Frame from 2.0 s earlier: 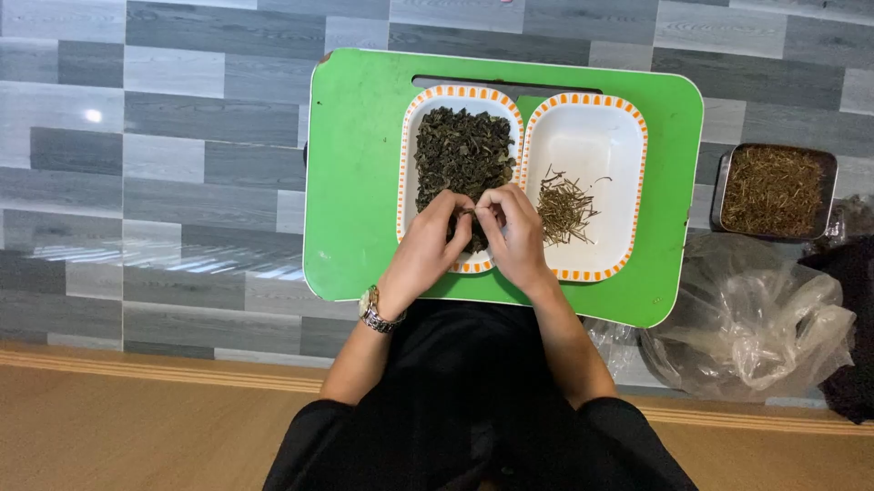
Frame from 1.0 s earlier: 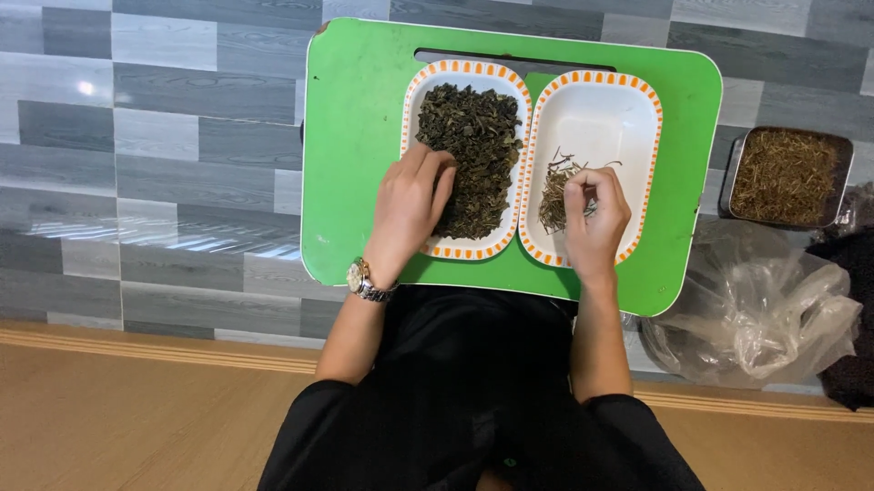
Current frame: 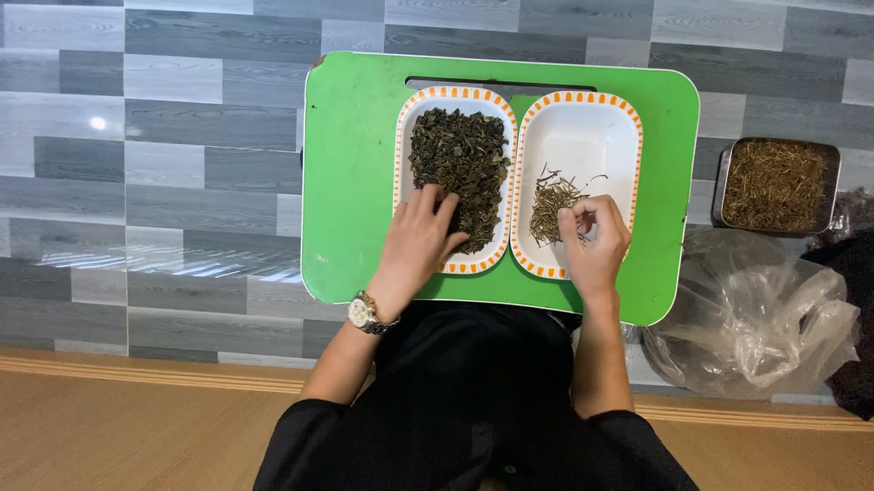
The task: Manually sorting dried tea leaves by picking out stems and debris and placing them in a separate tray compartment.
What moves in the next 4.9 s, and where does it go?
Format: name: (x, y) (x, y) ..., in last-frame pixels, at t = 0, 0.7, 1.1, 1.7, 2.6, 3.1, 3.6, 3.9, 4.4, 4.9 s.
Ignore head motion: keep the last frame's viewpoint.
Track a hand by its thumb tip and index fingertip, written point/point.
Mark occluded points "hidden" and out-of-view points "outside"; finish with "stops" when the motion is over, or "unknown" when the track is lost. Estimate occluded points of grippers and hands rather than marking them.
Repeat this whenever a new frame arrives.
left hand: (465, 237)/(455, 203) (450, 233)/(460, 202) (444, 243)/(462, 205) (441, 204)/(455, 197) (439, 213)/(439, 202) (433, 208)/(442, 200) (441, 207)/(450, 204) (444, 206)/(451, 202) (464, 179)/(465, 177) (452, 181)/(453, 176)
right hand: (565, 205)/(573, 218) (548, 209)/(555, 218) (546, 211)/(554, 220) (545, 212)/(552, 221) (545, 211)/(552, 221) (546, 211)/(553, 220) (544, 212)/(551, 221) stops

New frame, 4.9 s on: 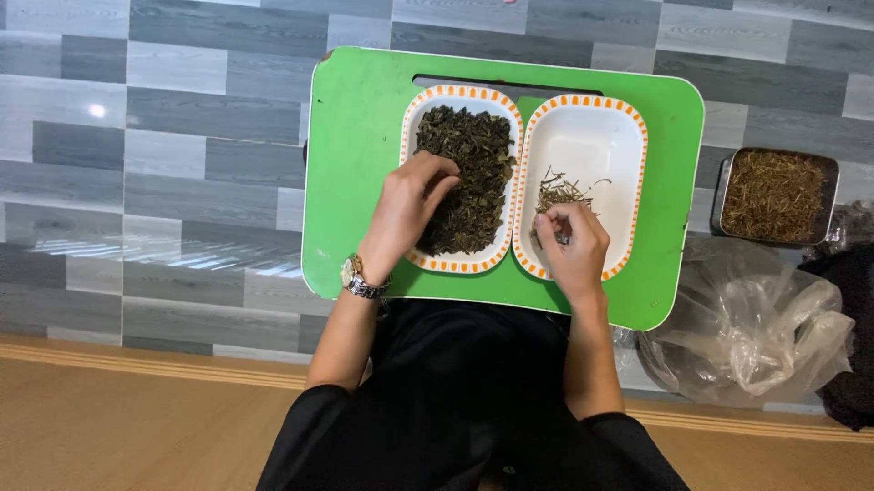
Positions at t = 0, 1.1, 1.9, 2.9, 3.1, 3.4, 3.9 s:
left hand: (458, 179)/(459, 174) (431, 189)/(425, 174) (468, 197)/(465, 187) (449, 199)/(438, 199) (471, 202)/(463, 206) (491, 205)/(481, 208) (461, 209)/(458, 204)
right hand: (543, 213)/(548, 221) (448, 194)/(453, 188) (475, 185)/(476, 187) (511, 212)/(513, 210) (479, 213)/(481, 203) (496, 208)/(501, 206) (559, 216)/(563, 213)

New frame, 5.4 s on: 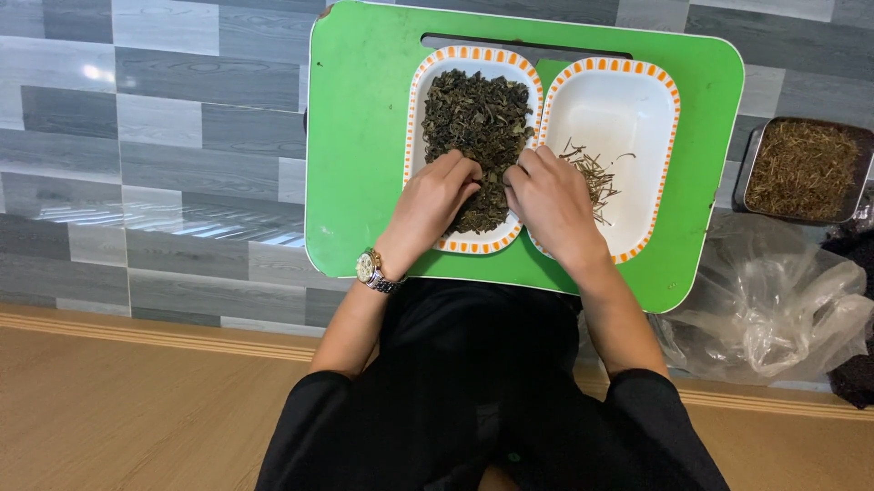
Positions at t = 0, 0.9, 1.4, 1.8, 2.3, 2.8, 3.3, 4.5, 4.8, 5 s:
pile of dried tea leaves: (477, 142) (473, 141) (473, 141) (480, 146) (486, 151) (487, 155) (488, 157) (485, 157) (482, 151) (479, 153)
left hand: (478, 184)/(477, 180) (500, 214)/(503, 210) (506, 218)/(512, 216) (485, 158)/(471, 129) (494, 166)/(476, 103) (479, 170)/(485, 102) (471, 160)/(485, 126) (467, 196)/(460, 148) (480, 228)/(481, 178) (481, 238)/(487, 200)
right hand: (511, 189)/(515, 180) (498, 213)/(505, 212) (512, 217)/(518, 215) (540, 201)/(545, 200) (555, 203)/(563, 208) stops

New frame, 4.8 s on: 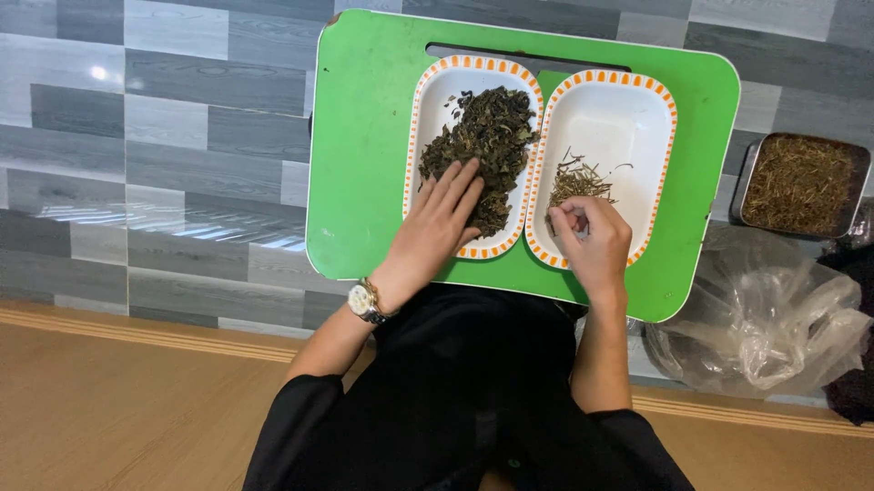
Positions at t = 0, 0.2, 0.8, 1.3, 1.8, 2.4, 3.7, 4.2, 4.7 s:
left hand: (478, 232)/(480, 182) (479, 241)/(486, 204) (435, 179)/(429, 172) (435, 174)/(432, 170) (437, 176)/(431, 172) (451, 183)/(449, 175) (542, 214)/(539, 219) (453, 174)/(451, 173) (444, 175)/(444, 167)

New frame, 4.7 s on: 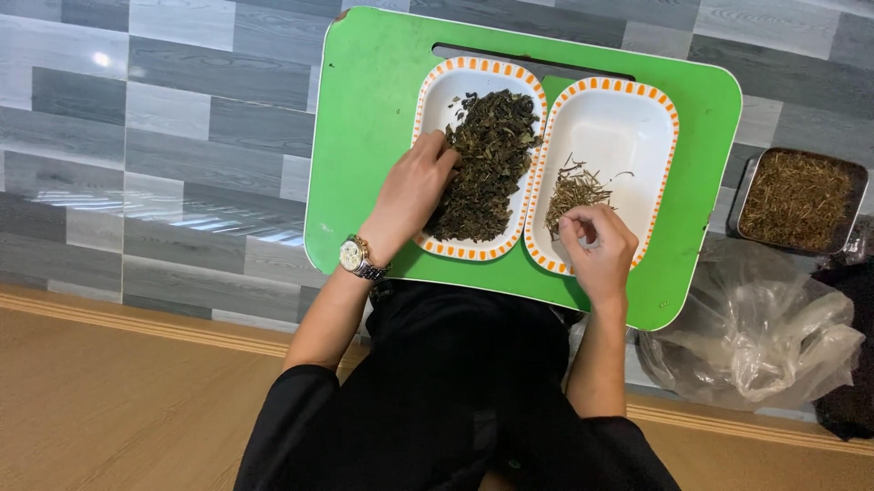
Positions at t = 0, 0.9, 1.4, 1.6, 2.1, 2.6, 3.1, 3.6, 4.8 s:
left hand: (450, 177)/(450, 169) (460, 180)/(455, 166) (451, 175)/(456, 170) (450, 172)/(455, 170) (462, 177)/(451, 176) (465, 167)/(464, 160) (465, 162)/(463, 160) (466, 164)/(459, 158) (477, 164)/(474, 159)

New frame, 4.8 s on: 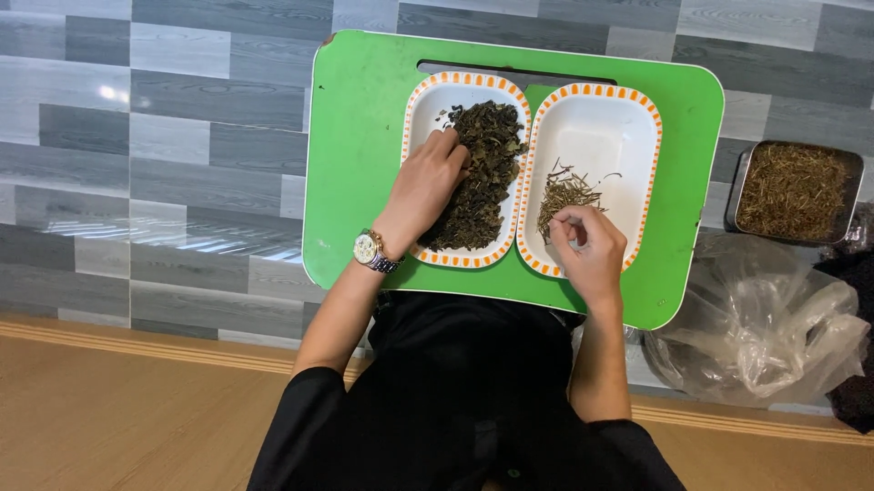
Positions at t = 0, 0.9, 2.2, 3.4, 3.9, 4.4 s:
pile of dried tea leaves: (478, 175) (481, 174) (457, 164) (470, 181) stops
left hand: (463, 172)/(460, 167) (470, 176)/(465, 177) (487, 173)/(484, 175) (469, 174)/(471, 175) (458, 171)/(452, 149) (460, 171)/(461, 143)
right hand: (556, 220)/(559, 220) (547, 218)/(550, 219) (507, 179)/(509, 184) (551, 190)/(552, 190) (579, 207)/(577, 205) (595, 196)/(591, 198)

